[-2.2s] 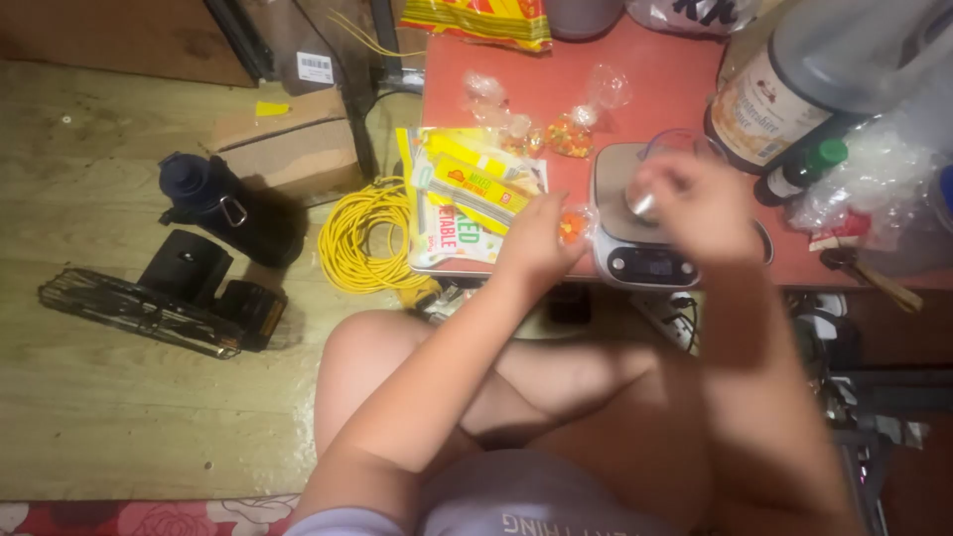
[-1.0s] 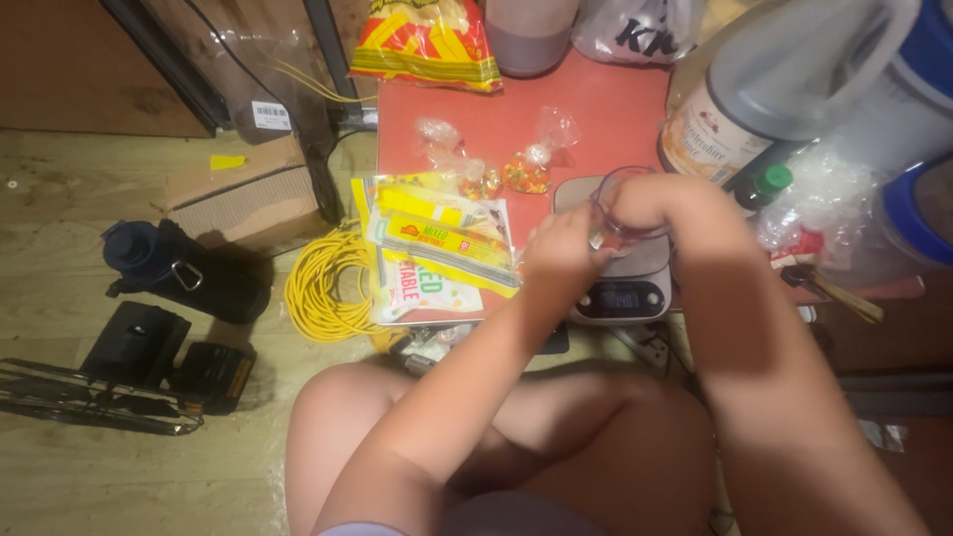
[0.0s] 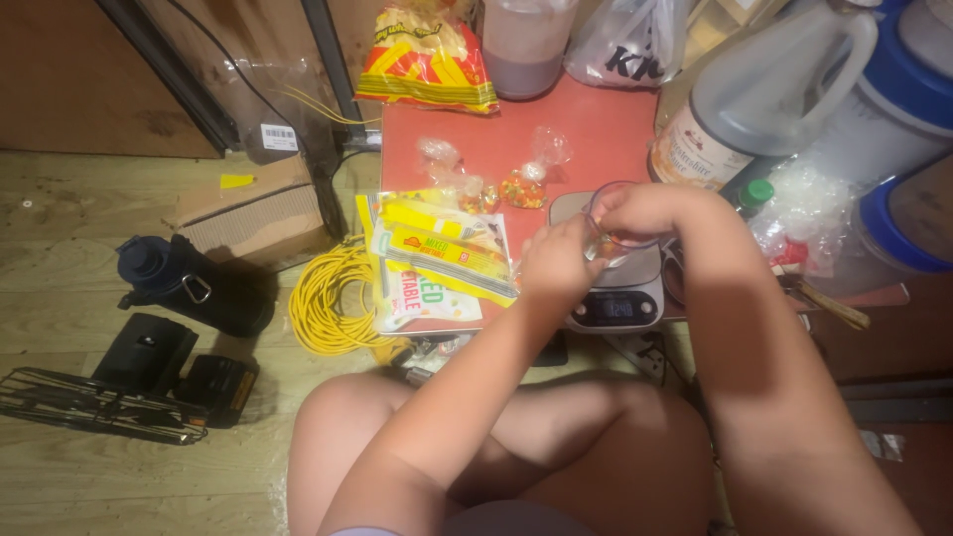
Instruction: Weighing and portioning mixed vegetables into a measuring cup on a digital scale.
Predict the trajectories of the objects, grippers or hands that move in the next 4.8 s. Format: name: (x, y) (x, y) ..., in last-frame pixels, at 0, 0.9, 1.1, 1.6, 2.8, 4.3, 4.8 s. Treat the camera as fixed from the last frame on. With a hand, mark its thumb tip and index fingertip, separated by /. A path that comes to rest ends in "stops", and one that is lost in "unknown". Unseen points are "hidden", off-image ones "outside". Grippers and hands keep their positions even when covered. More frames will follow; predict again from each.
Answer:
small clear plastic bag of mixed vegetables: hidden (543, 269) (531, 274) stops
pinch of diced vegetables: hidden (618, 203) (610, 210) (535, 261) hidden hidden hidden
left hand: (602, 263)/(586, 231) (563, 276)/(536, 234) (539, 296)/(510, 247) (530, 298)/(507, 256) (531, 296)/(505, 258) (512, 262)/(501, 259) (526, 273)/(513, 262)
right hand: (599, 229)/(597, 236) (620, 209)/(617, 205) (612, 214)/(605, 212) (537, 263)/(541, 259) (533, 261)/(533, 258) (557, 275)/(565, 260) (530, 293)/(538, 259)

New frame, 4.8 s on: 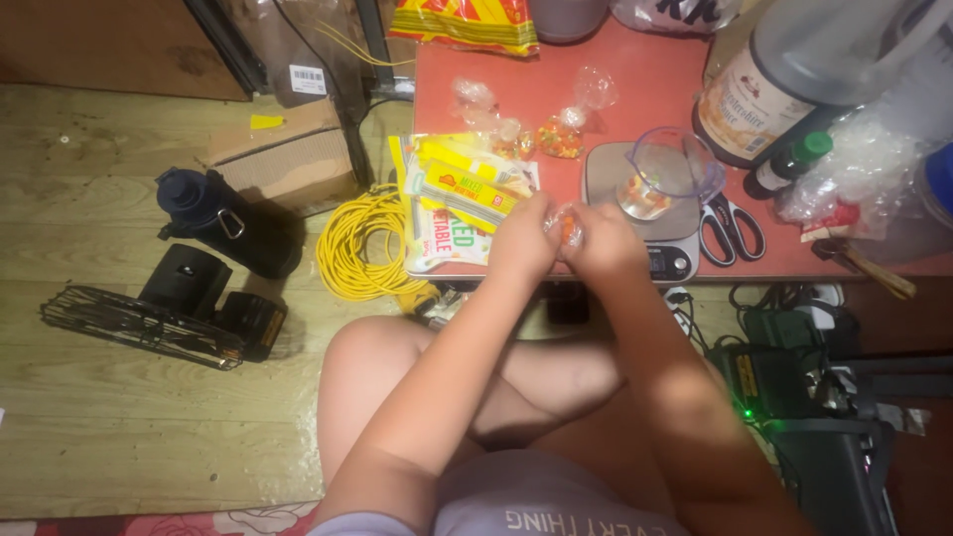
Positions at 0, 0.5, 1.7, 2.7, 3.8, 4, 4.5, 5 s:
left hand: (561, 221)/(549, 210) (550, 223)/(549, 220) (639, 200)/(627, 170) (572, 243)/(550, 185) (633, 218)/(614, 170) (638, 216)/(618, 174) (634, 221)/(615, 170) (572, 246)/(556, 194)
right hand: (563, 243)/(573, 208) (573, 242)/(574, 213) (632, 176)/(637, 188) (580, 210)/(587, 200) (659, 175)/(656, 186) (658, 182)/(652, 199) (661, 172)/(659, 173) (582, 212)/(585, 207)

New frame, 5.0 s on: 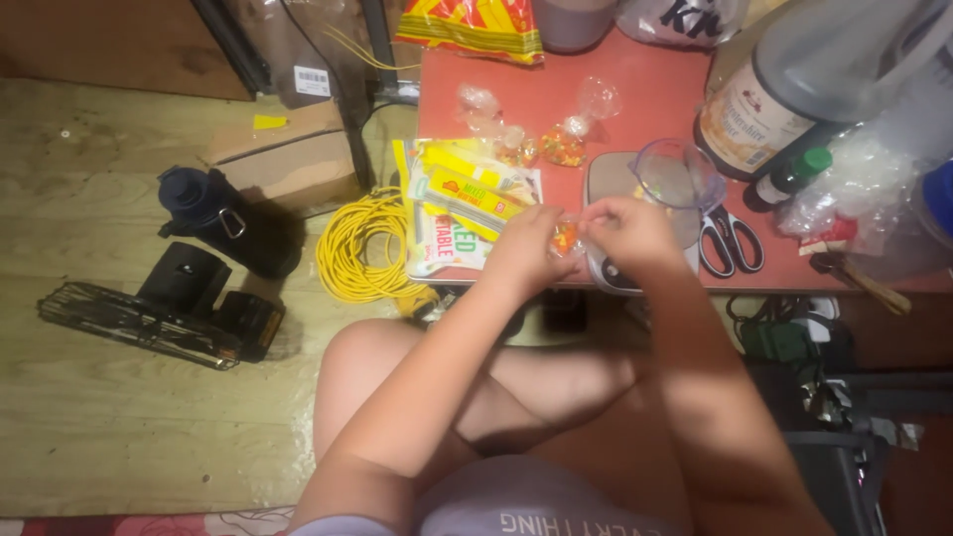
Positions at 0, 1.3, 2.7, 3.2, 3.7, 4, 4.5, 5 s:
pinch of diced vegetables: hidden hidden hidden hidden hidden hidden (662, 185) (692, 141)
left hand: (573, 260)/(559, 208) (652, 224)/(622, 159) (664, 231)/(638, 163) (661, 233)/(643, 168) (656, 233)/(632, 168) (656, 231)/(627, 165) (656, 230)/(634, 166) (600, 203)/(571, 149)
right hand: (584, 227)/(588, 222) (696, 169)/(700, 155) (658, 214)/(652, 212) (650, 213)/(650, 224) (641, 195)/(643, 210) (637, 209)/(655, 209) (662, 190)/(665, 185) (666, 159)/(673, 150)

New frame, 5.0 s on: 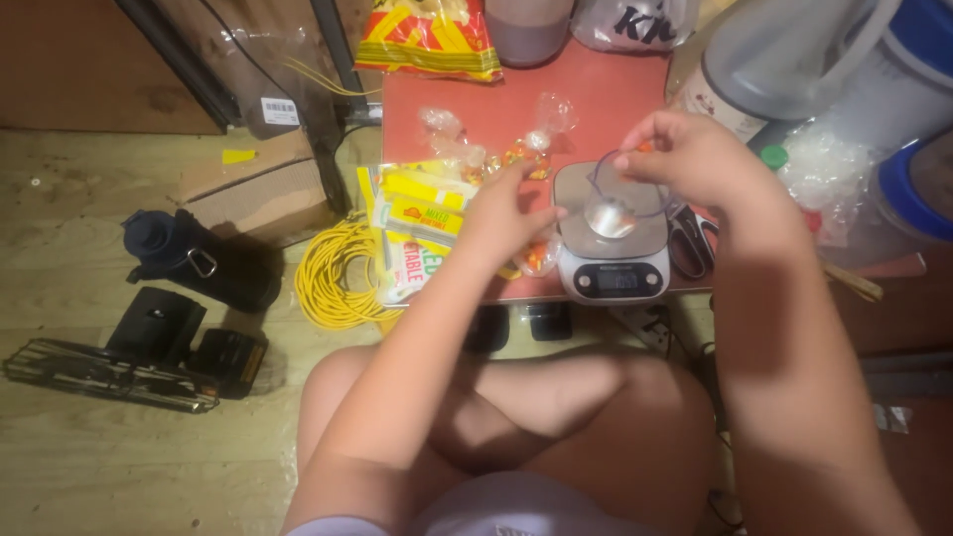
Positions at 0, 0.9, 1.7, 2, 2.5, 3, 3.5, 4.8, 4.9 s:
pinch of diced vegetables: (643, 147) (554, 228) hidden hidden hidden hidden hidden hidden hidden
left hand: (560, 214)/(528, 163) (532, 272)/(511, 222) (534, 270)/(518, 232) (535, 268)/(518, 234) (536, 271)/(518, 236) (535, 273)/(517, 235) (534, 271)/(515, 233) (622, 233)/(586, 179) (622, 235)/(592, 185)
right hand: (620, 167)/(627, 157) (538, 234)/(542, 225) (546, 256)/(532, 236) (547, 256)/(535, 237) (543, 255)/(535, 235) (544, 254)/(532, 235) (547, 251)/(535, 235) (584, 164)/(602, 212) (576, 170)/(594, 206)

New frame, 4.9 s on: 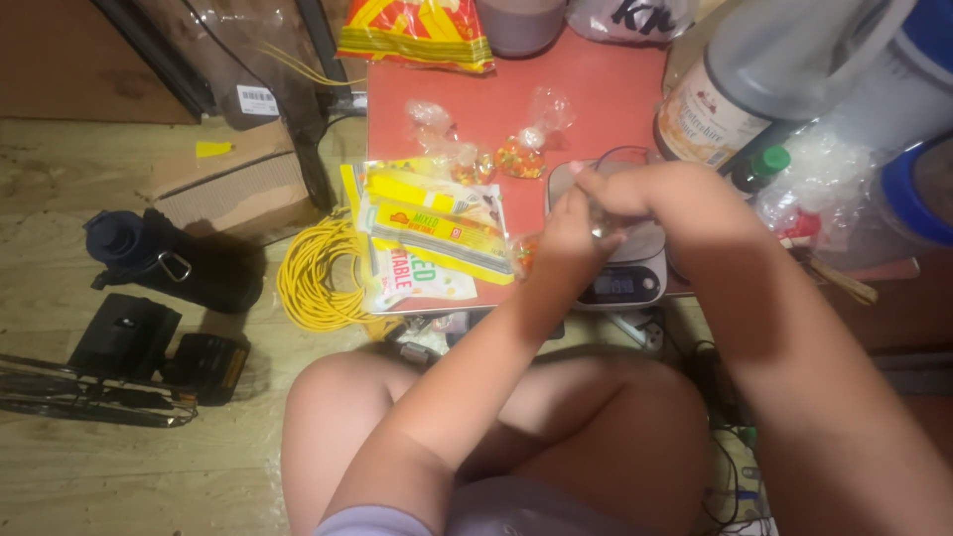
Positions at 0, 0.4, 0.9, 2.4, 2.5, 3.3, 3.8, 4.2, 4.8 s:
left hand: (620, 237)/(589, 186) (622, 238)/(595, 194) (619, 241)/(590, 184) (591, 239)/(554, 174) (582, 239)/(546, 173) (532, 271)/(498, 226) stops
right hand: (573, 171)/(590, 206) (569, 167)/(590, 215) (585, 180)/(589, 214) (634, 171)/(632, 166) (631, 169)/(631, 164) (523, 239)/(524, 236) (528, 238)/(526, 233) (533, 248)/(519, 236) (534, 239)/(527, 228)

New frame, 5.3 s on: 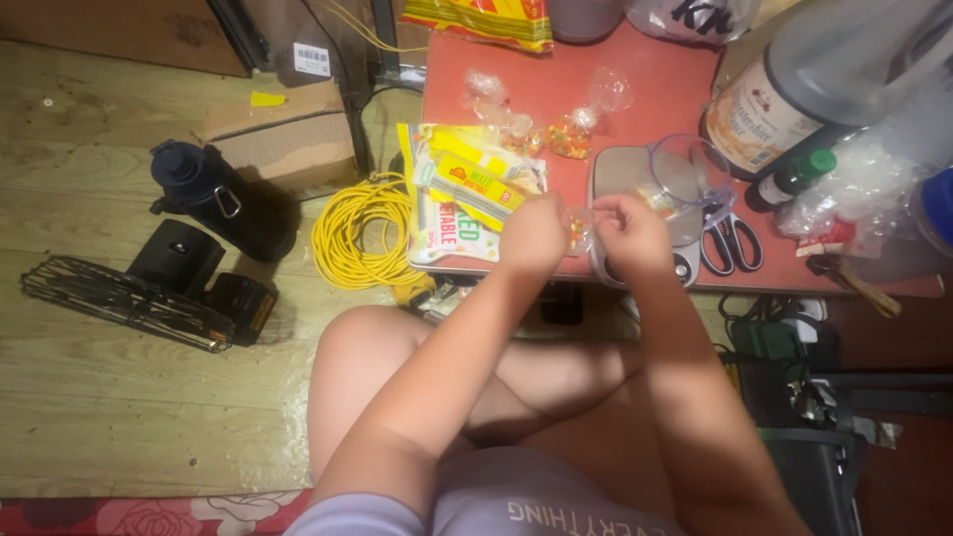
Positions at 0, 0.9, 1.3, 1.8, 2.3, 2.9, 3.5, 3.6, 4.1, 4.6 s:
pinch of diced vegetables: hidden hidden hidden hidden hidden hidden (663, 192) (661, 190) (668, 175) (697, 153)
left hand: (564, 211)/(556, 213) (566, 211)/(555, 209) (585, 210)/(571, 188) (663, 216)/(642, 162) (655, 223)/(643, 175) (654, 224)/(638, 175) (654, 223)/(638, 176) (653, 222)/(636, 173) (653, 222)/(637, 172) (644, 222)/(625, 183)
right hand: (601, 220)/(598, 207) (590, 233)/(587, 211) (621, 213)/(628, 195) (676, 197)/(670, 179) (655, 204)/(655, 201) (654, 191)/(649, 195) (650, 183)/(652, 186) (657, 179)/(652, 182) (658, 196)/(659, 191) (676, 173)/(676, 168)

